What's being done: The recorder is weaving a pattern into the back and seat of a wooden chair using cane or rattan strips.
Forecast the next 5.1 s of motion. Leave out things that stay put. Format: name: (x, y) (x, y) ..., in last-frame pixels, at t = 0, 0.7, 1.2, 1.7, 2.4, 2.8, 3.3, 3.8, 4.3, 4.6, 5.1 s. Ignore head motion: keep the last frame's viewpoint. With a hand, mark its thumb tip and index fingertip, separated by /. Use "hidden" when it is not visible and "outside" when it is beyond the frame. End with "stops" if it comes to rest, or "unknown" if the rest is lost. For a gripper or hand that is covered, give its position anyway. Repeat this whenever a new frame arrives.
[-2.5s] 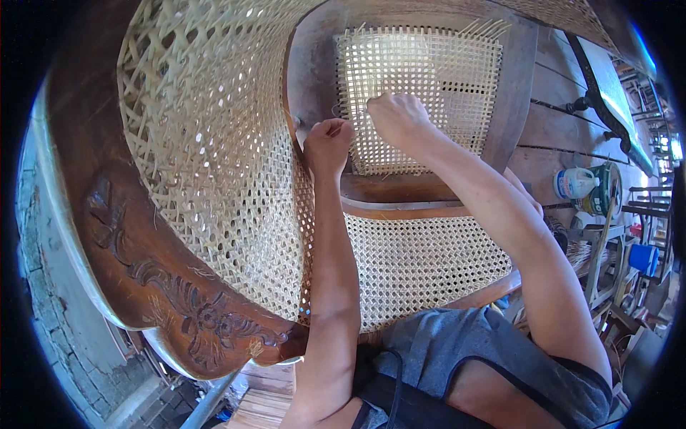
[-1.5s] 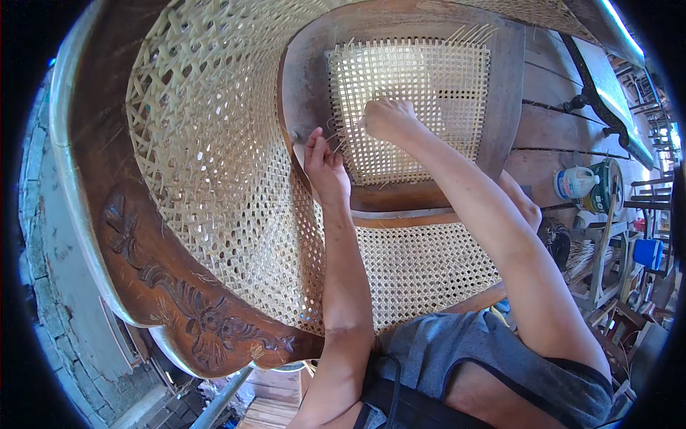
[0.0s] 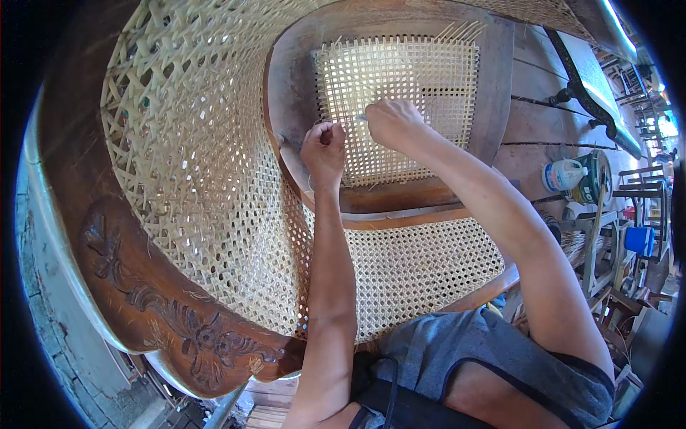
small metal weaving tool: (361, 117) (363, 116) (410, 85) (353, 132) (428, 63) (382, 117) (362, 112) (365, 109) (369, 106) (371, 105) (390, 95)
thin cane strand: (343, 121) (355, 118) (363, 106) (332, 136) (380, 91) (343, 115) (352, 121) (358, 114) (375, 94) (360, 109) (363, 110)
left hand: (338, 126)/(335, 127) (357, 126)/(348, 124) (336, 133)/(331, 125) (343, 137)/(336, 131) (363, 119)/(354, 110) (335, 118)/(334, 111) (344, 125)/(336, 124) (353, 122)/(347, 120) (372, 103)/(373, 99) (354, 110)/(355, 114) (361, 110)/(360, 110)
right hand: (380, 122)/(380, 126) (365, 118)/(375, 120) (398, 83)/(422, 95) (348, 140)/(353, 133) (426, 64)/(422, 57) (392, 112)/(397, 108) (378, 116)/(378, 118) (379, 107)/(384, 107) (386, 91)/(406, 98) (388, 110)/(387, 112) (382, 105)/(384, 107)

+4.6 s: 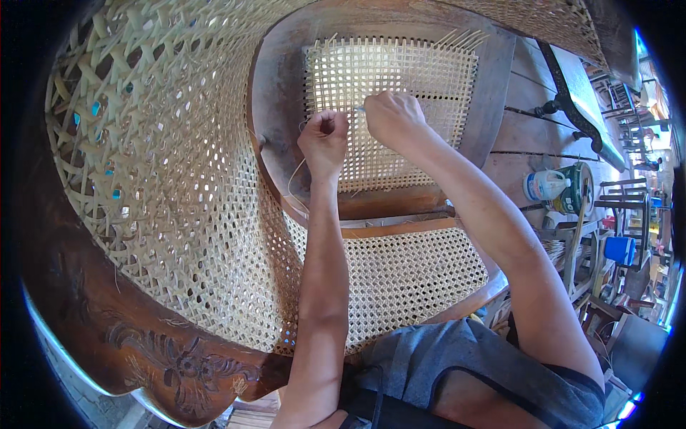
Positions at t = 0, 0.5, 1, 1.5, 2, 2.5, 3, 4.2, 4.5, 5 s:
small metal weaving tool: (360, 108) (382, 99) (404, 90) (416, 75) (430, 58) (371, 106) hidden hidden hidden hidden
thin cane strand: (348, 112) (351, 113) (364, 101) (349, 106) (390, 76) (352, 105) (354, 109) (364, 102) stops
left hand: (342, 113)/(342, 117) (349, 113)/(347, 113) (345, 123)/(335, 109) (340, 127)/(337, 128) (369, 105)/(363, 96) (341, 108)/(336, 105) (347, 112)/(340, 111) (356, 103)/(357, 105) (353, 102)/(352, 107) (368, 104)/(364, 101)
right hand: (378, 115)/(377, 117) (372, 109)/(374, 112) (389, 91)/(405, 102) (376, 102)/(372, 98) (427, 65)/(421, 53) (385, 113)/(390, 113) (375, 106)/(376, 108) (385, 103)/(382, 102) (377, 102)/(377, 102) (387, 97)/(389, 98)

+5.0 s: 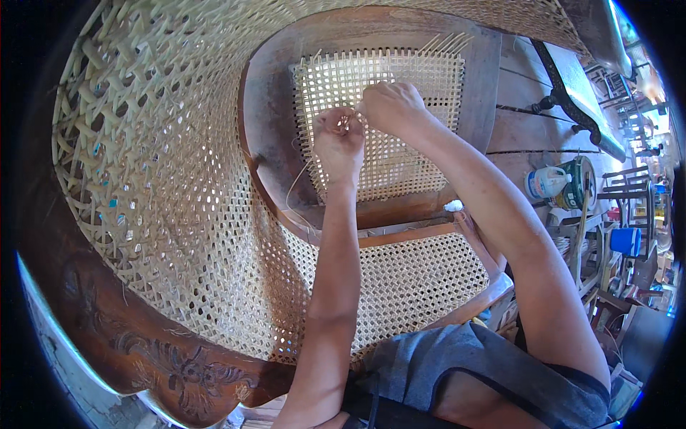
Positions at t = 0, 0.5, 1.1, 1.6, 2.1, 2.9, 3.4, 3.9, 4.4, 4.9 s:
small metal weaving tool: hidden (384, 97) (412, 85) (440, 74) (367, 102) (369, 99) hidden hidden hidden (396, 77)
thin cane strand: (355, 110) (353, 111) (354, 104) (392, 78) (351, 107) (359, 101) (389, 84) (362, 101) (365, 96) (366, 94)
left hand: (356, 116)/(352, 113) (345, 124)/(339, 114) (342, 128)/(339, 122) (378, 89)/(383, 91) (345, 112)/(341, 112) (355, 105)/(352, 107) (381, 91)/(381, 88) (355, 100)/(355, 105) (361, 106)/(359, 101) (357, 111)/(350, 97)
right hand: (374, 108)/(376, 108) (374, 97)/(381, 106) (393, 85)/(385, 79) (404, 61)/(400, 71) (386, 106)/(387, 108) (380, 97)/(383, 98) (398, 82)/(416, 90) (377, 101)/(377, 101) (382, 97)/(387, 100) (388, 85)/(395, 92)

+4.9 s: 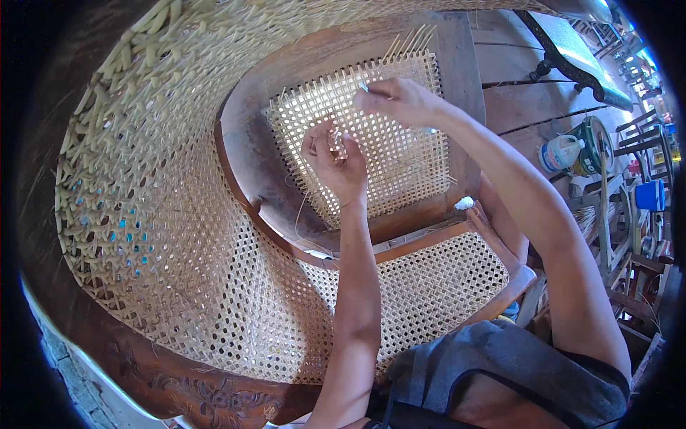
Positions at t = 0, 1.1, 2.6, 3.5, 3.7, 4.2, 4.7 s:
small metal weaving tool: (371, 91) (382, 82) hidden (364, 89) (360, 98) hidden hidden
thin cane strand: (346, 116) (351, 99) (355, 111) (348, 101) (348, 107) (355, 101) (372, 85)
left hand: (342, 134)/(332, 123) (330, 114)/(334, 108) (353, 116)/(349, 117) (347, 106)/(348, 106) (344, 111)/(345, 114) (354, 107)/(344, 109) (356, 113)/(350, 113)
right hand: (364, 102)/(375, 106) (363, 94)/(376, 92) (370, 101)/(382, 99) (386, 90)/(389, 92) (380, 102)/(378, 101) (372, 99)/(374, 96) (392, 61)/(416, 67)

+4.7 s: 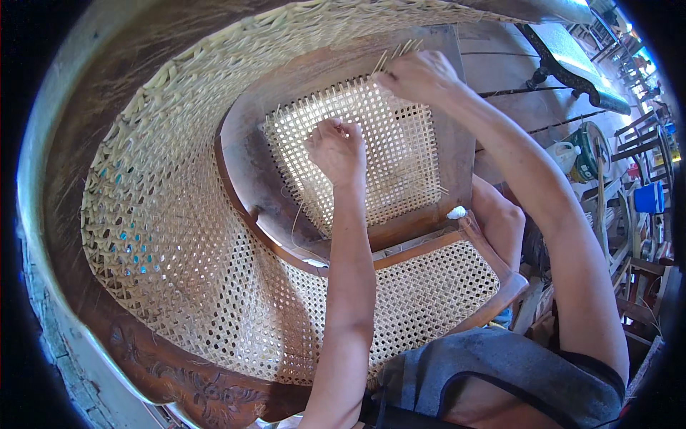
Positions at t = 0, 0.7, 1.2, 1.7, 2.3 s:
thin cane strand: (361, 101) (370, 78) (344, 115) (352, 107) (362, 87)
left hand: (346, 128)/(341, 128) (363, 89)/(366, 86) (338, 120)/(340, 122) (351, 112)/(345, 116) (352, 93)/(354, 93)
right hand: (379, 78)/(403, 82) (383, 69)/(395, 70) (372, 107)/(369, 106) (367, 105)/(377, 103) (377, 82)/(394, 84)

